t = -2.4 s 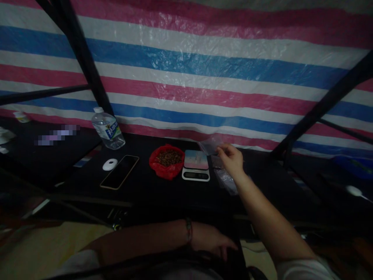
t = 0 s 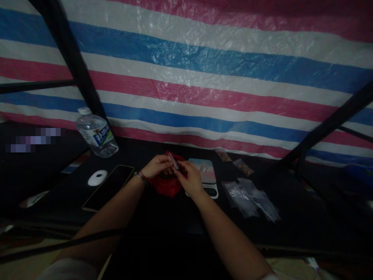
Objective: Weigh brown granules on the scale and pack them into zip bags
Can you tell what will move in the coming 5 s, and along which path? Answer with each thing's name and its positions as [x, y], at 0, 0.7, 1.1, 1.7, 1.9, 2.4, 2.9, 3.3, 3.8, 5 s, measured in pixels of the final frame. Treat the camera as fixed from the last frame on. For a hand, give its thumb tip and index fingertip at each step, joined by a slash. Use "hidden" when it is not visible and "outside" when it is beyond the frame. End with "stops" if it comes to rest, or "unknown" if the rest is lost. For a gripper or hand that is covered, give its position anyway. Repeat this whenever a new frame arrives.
clear zip bag: [173, 162] [178, 167] [178, 162] [176, 162] [177, 159] [180, 158] [178, 162] [178, 160] [178, 159] [182, 159]
left hand: [175, 164]/[174, 167] [179, 172]/[174, 178] [173, 168]/[172, 173] [166, 157]/[166, 163] [166, 154]/[168, 153] [167, 155]/[168, 145] [179, 167]/[178, 148] [179, 169]/[177, 147] [181, 173]/[179, 148] [174, 160]/[174, 151]
right hand: [176, 171]/[176, 163] [180, 173]/[180, 177] [185, 173]/[184, 177] [182, 169]/[186, 155] [186, 165]/[187, 158] [189, 163]/[190, 159] [185, 165]/[184, 161] [187, 164]/[185, 163] [186, 165]/[184, 163] [187, 163]/[187, 160]

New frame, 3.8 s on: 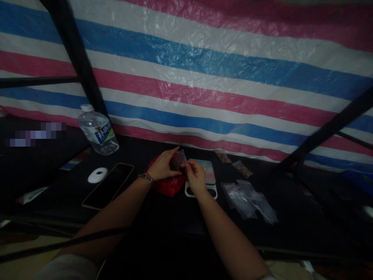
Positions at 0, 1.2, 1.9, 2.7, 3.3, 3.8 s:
clear zip bag: [179, 159] [183, 159] [244, 189] hidden hidden hidden
clear zip bag: [242, 169] [242, 169] [242, 169] [230, 159] [223, 152] [173, 165]
left hand: [180, 173]/[179, 148] [175, 160]/[175, 151] [176, 164]/[176, 165] [176, 169]/[183, 166] [178, 178]/[183, 169] [171, 160]/[171, 165]
right hand: [187, 165]/[184, 164] [188, 163]/[188, 161] [255, 197]/[248, 190] unknown

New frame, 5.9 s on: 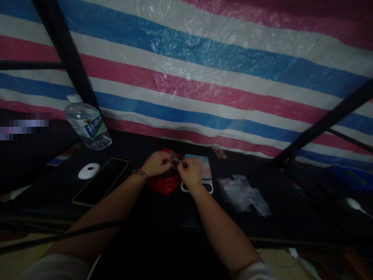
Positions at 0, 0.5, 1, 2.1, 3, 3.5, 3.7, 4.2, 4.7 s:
clear zip bag: [175, 162] [174, 158] [180, 153] [178, 158] [178, 155] [177, 154] [179, 152] [179, 161] [196, 154]
left hand: [170, 163]/[167, 167] [163, 157]/[167, 160] [164, 149]/[164, 152] [178, 166]/[179, 145] [176, 165]/[175, 143] [174, 162]/[177, 149] [173, 156]/[172, 143] [174, 155]/[175, 150] [174, 159]/[175, 148]
right hand: [182, 163]/[182, 167] [177, 164]/[183, 149] [185, 157]/[187, 153] [182, 159]/[184, 156] [190, 156]/[189, 156] [190, 155]/[191, 156] [190, 156]/[191, 156] [188, 156]/[185, 155] [209, 153]/[206, 149]

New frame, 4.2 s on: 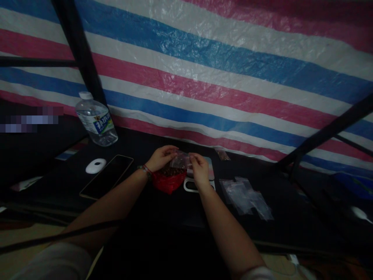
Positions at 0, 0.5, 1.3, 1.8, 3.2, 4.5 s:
clear zip bag: [182, 160] [200, 154] [236, 190] hidden hidden hidden
clear zip bag: [223, 154] [223, 154] [223, 154] hidden [175, 153] [181, 164]
left hand: [178, 155]/[179, 149] [178, 158]/[180, 147] [174, 159]/[178, 158] [175, 167]/[177, 163] [176, 152]/[174, 155] [182, 162]/[180, 167]
right hand: [192, 156]/[189, 155] [213, 154]/[210, 150] [240, 180]/[238, 175] unknown

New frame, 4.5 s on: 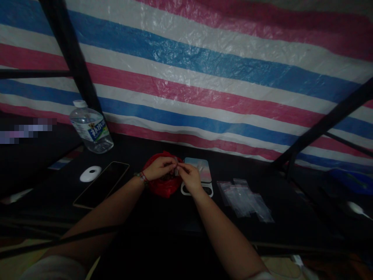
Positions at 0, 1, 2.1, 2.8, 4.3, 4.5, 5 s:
clear zip bag: [177, 167] [177, 164] [178, 165] [179, 160] [176, 165] [174, 164] [166, 155]
left hand: [177, 166]/[176, 170] [176, 174]/[172, 173] [174, 168]/[171, 172] [168, 158]/[170, 159] [168, 157]/[165, 156] [177, 173]/[178, 152] [172, 161]/[169, 148]
right hand: [177, 167]/[175, 165] [176, 168]/[174, 170] [179, 173]/[179, 178] [182, 166]/[186, 155] [182, 165]/[180, 164] [182, 164]/[179, 162] [204, 159]/[200, 157]

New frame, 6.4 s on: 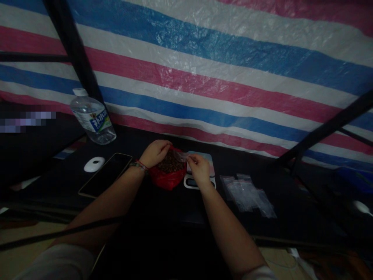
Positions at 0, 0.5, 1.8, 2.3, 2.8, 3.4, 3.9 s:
clear zip bag: [180, 156] [196, 149] [204, 146] [234, 145] [248, 186] hidden hidden
left hand: [170, 146]/[174, 146] [184, 174]/[187, 162] [175, 159]/[175, 156] [177, 162]/[178, 153] [178, 161]/[179, 154] [180, 164]/[181, 155] [178, 160]/[180, 154]
right hand: [188, 157]/[186, 158] [205, 151]/[205, 149] [214, 150]/[214, 148] [242, 150]/[244, 150] [259, 183]/[262, 181] [232, 161]/[230, 154] [219, 150]/[218, 146]

